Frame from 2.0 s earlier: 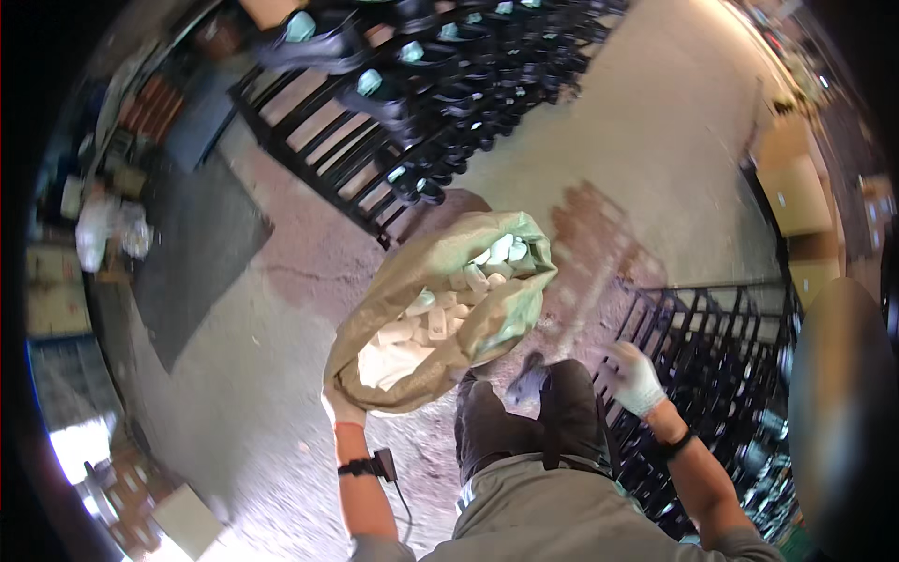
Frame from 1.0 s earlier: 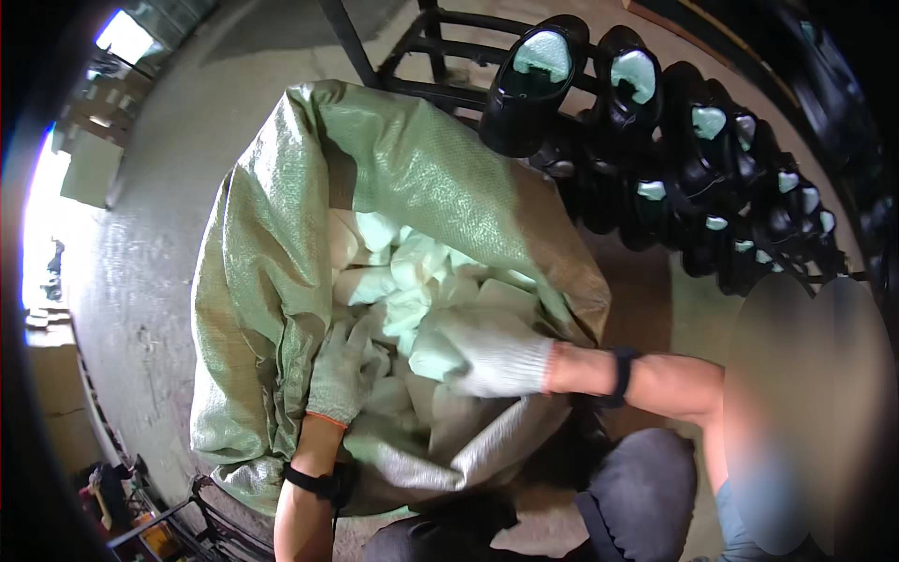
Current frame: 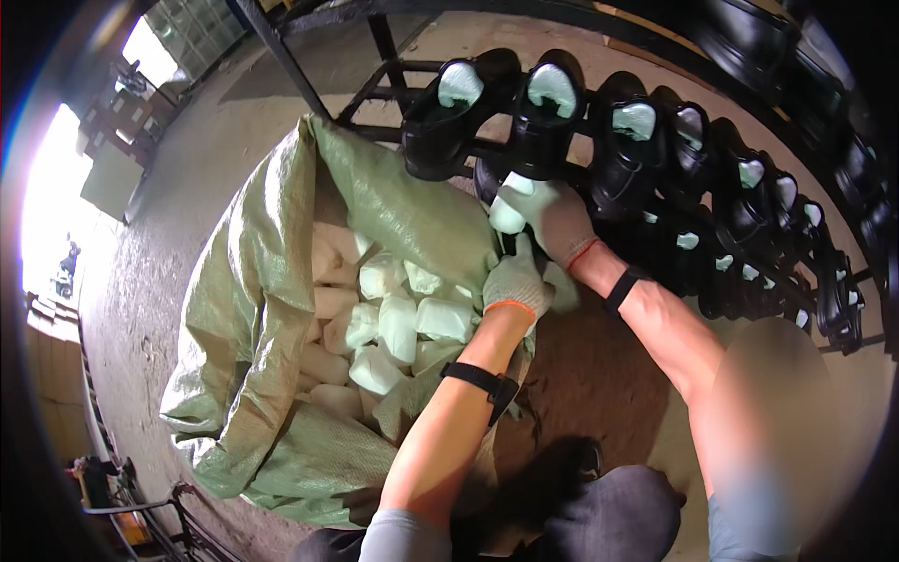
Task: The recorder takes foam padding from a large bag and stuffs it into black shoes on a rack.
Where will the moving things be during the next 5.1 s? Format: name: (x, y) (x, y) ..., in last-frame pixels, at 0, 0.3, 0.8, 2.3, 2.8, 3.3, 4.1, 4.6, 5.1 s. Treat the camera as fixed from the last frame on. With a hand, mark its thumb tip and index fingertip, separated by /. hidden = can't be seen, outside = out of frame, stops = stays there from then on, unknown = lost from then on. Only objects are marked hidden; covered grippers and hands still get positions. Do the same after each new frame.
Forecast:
white foam pad: (558, 288) (548, 277) hidden (566, 282) (592, 256) (571, 209) (557, 201) (562, 211) (562, 211)
white foam pad: hidden hidden hidden hidden hidden hidden hidden (380, 273) (629, 282)
left hand: (545, 271)/(518, 246) (533, 269)/(517, 253) (528, 279)/(515, 256) (551, 243)/(547, 234) (559, 238)/(563, 228) (569, 255)/(557, 223) (543, 287)/(546, 273) (397, 333)/(398, 307) (484, 337)/(492, 284)
right hand: (520, 204)/(503, 189) (518, 213)/(504, 191) (507, 205)/(503, 189) (552, 304)/(566, 246) (607, 255)/(606, 239) (583, 198)/(590, 189) (553, 205)/(557, 196) (422, 316)/(401, 293) (651, 240)/(657, 244)

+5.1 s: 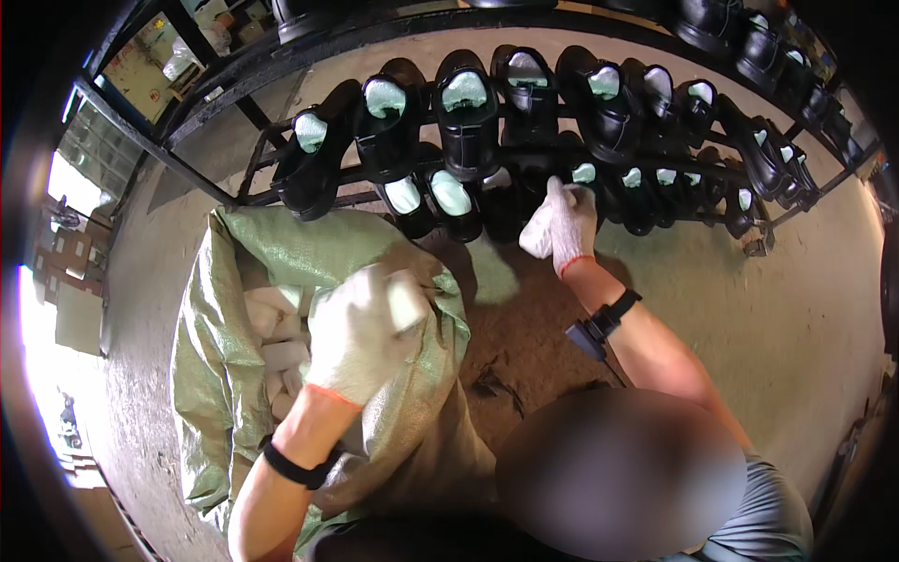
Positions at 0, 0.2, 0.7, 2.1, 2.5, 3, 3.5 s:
white foam pad: (538, 233) (502, 192) (489, 203) (493, 183) stops
white foam pad: (406, 302) (520, 299) (527, 273) (548, 175) (525, 178) (536, 177) (536, 177)
left hand: (404, 331)/(392, 282) (502, 314)/(513, 284) (533, 286)/(516, 253) (554, 227)/(525, 184) (554, 246)/(540, 216) (337, 314)/(314, 292) (329, 334)/(321, 306)
right hand: (544, 186)/(553, 189) (517, 164)/(541, 159) (486, 199)/(494, 188) (559, 173)/(568, 159) (529, 164)/(530, 158) (407, 291)/(403, 280) (384, 331)/(379, 297)

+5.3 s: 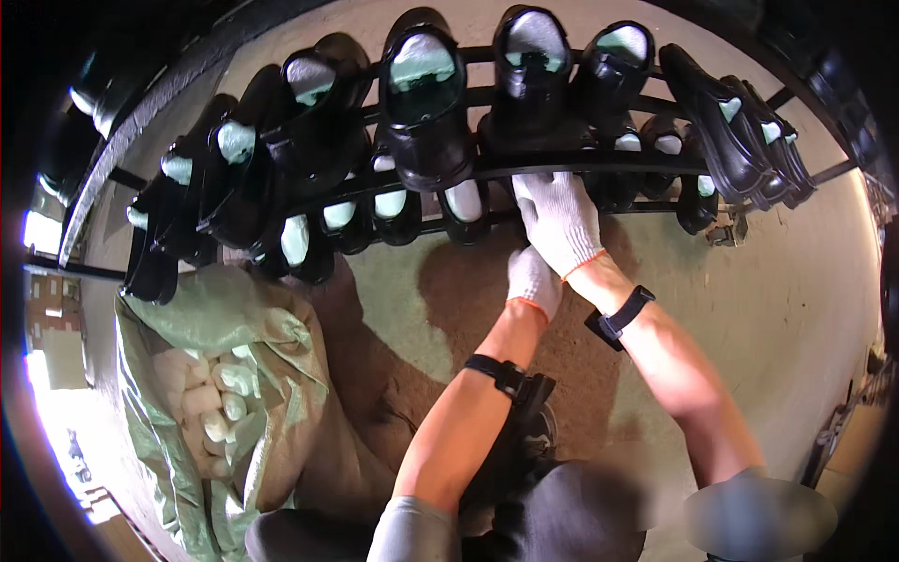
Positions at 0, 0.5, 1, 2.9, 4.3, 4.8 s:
white foam pad: hidden hidden hidden (618, 173) (591, 183) (601, 195)
left hand: (564, 255)/(561, 246) (548, 294)/(561, 279) (280, 396)/(264, 393) (588, 270)/(601, 239) (593, 269)/(592, 241) (606, 279)/(591, 246)
right hand: (535, 195)/(533, 174) (561, 155)/(572, 149) (257, 362)/(250, 354) (620, 158)/(628, 149) (582, 170)/(585, 164) (595, 188)/(596, 181)

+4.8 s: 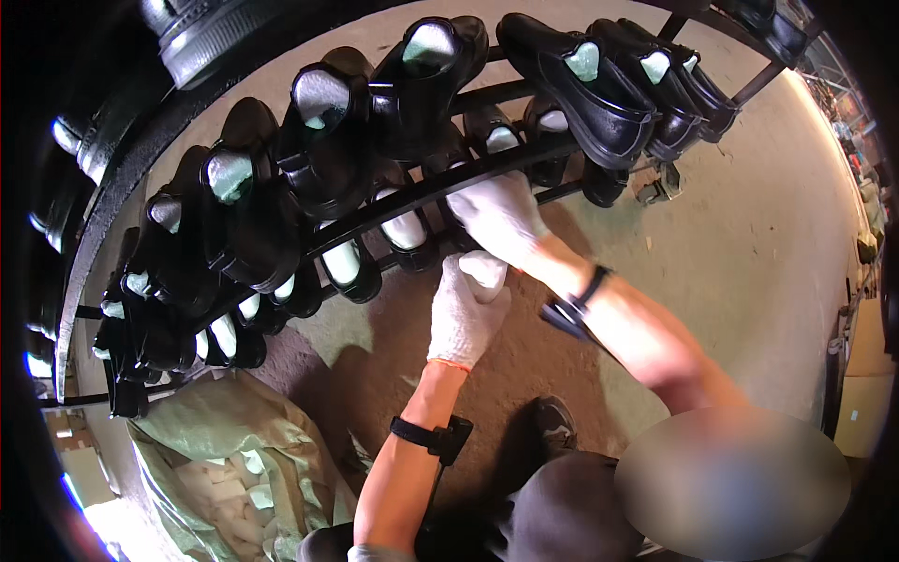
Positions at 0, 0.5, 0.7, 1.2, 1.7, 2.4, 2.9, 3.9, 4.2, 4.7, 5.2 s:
white foam pad: (483, 273) (550, 153) (496, 144) (530, 162) (448, 191) hidden hidden (514, 181) stops
white foam pad: hidden hidden hidden hidden hidden hidden hidden (496, 324) (620, 229) (555, 163) (560, 168)
white foam pad: hidden hidden hidden hidden hidden hidden hidden (312, 417) (549, 298) (578, 248) hidden
white foam pad: hidden hidden hidden hidden hidden hidden hidden (347, 476) (560, 365) (614, 223) (616, 253)
left hand: (498, 291)/(473, 261) (542, 214)/(497, 177) (540, 229)/(513, 204) (520, 322)/(526, 303) (214, 533)/(208, 521) (206, 463)/(201, 473) (258, 506)/(259, 494) (364, 515)/(339, 461) (538, 389)/(562, 350) (610, 253)/(594, 222) (600, 278)/(592, 233)
right hand: (456, 200)/(458, 190) (539, 148)/(543, 134) (492, 153)/(492, 141) (534, 134)/(530, 126) (451, 173)/(454, 163) (544, 147)/(538, 131) (386, 290)/(364, 290) (486, 323)/(466, 280) (635, 214)/(625, 193) (596, 139)/(593, 121) (550, 162)/(553, 152)

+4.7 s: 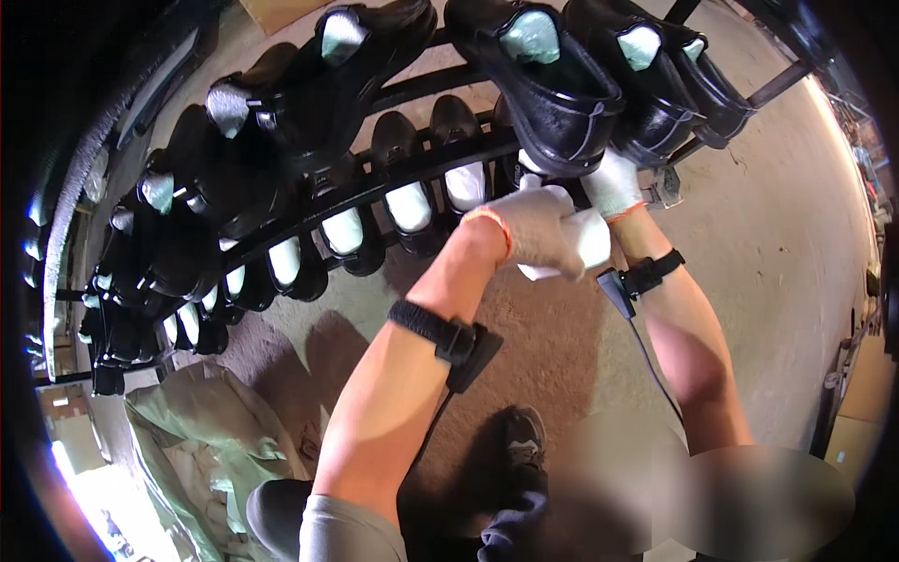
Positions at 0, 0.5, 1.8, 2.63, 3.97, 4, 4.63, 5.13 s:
white foam pad: (534, 163) (524, 173) stops
white foam pad: (541, 264) hidden hidden (630, 205) (598, 183) (599, 181) (596, 184) (580, 182)
white foam pad: (587, 239) (582, 274) (561, 296) (632, 276) (603, 254) (604, 254) (606, 229) (589, 235)
left hand: (575, 275)/(565, 235) (567, 299)/(565, 246) (549, 307)/(554, 282) (618, 294)/(634, 247) (594, 286)/(596, 243) (597, 287)/(597, 244) (633, 248)/(619, 234) (619, 263)/(612, 235)
right hand: (581, 138)/(580, 117) (518, 163)/(525, 152) (526, 159)/(531, 155) (634, 207)/(641, 169) (583, 166)/(583, 150) (584, 170)/(587, 152) (585, 177)/(595, 137) (575, 159)/(577, 119)

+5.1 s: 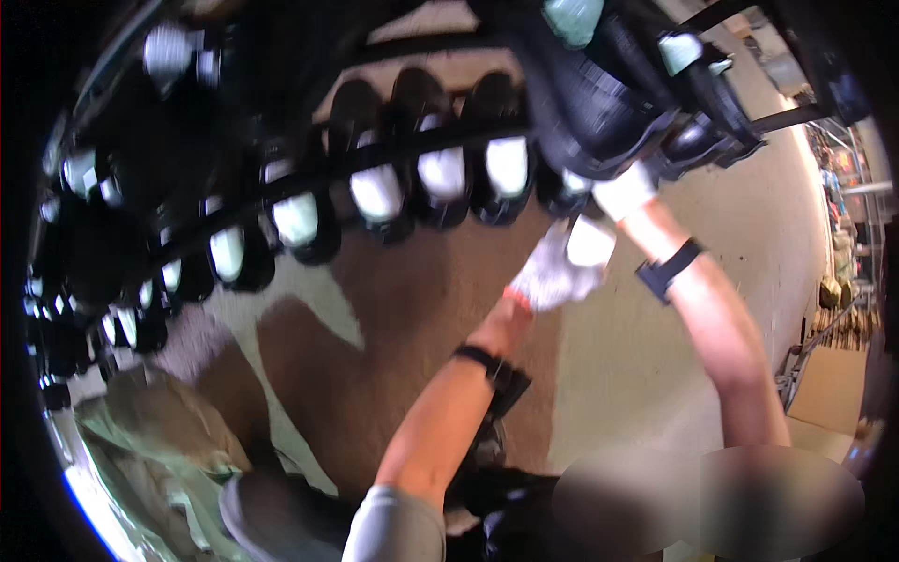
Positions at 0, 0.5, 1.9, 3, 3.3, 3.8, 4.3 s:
white foam pad: (577, 178) (612, 173) (612, 173) (612, 173) (612, 173) (612, 173) hidden
white foam pad: (590, 242) (626, 290) hidden (758, 93) stops
white foam pad: hidden hidden hidden hidden (763, 81) (681, 69) (832, 103)
handful of white foam pads: hidden hidden hidden hidden hidden (157, 550) (391, 479)
left hand: (610, 270)/(606, 239) (617, 324)/(608, 272) (213, 511)/(192, 500) (252, 384)/(238, 343) (214, 447)/(190, 400) outside/(165, 532) outside/(329, 368)
right hand: (575, 154)/(583, 112) (642, 242)/(649, 192) (725, 212)/(712, 174) (759, 279)/(674, 348) (719, 66)/(743, 59) (673, 56)/(672, 54) (681, 359)/(691, 83)

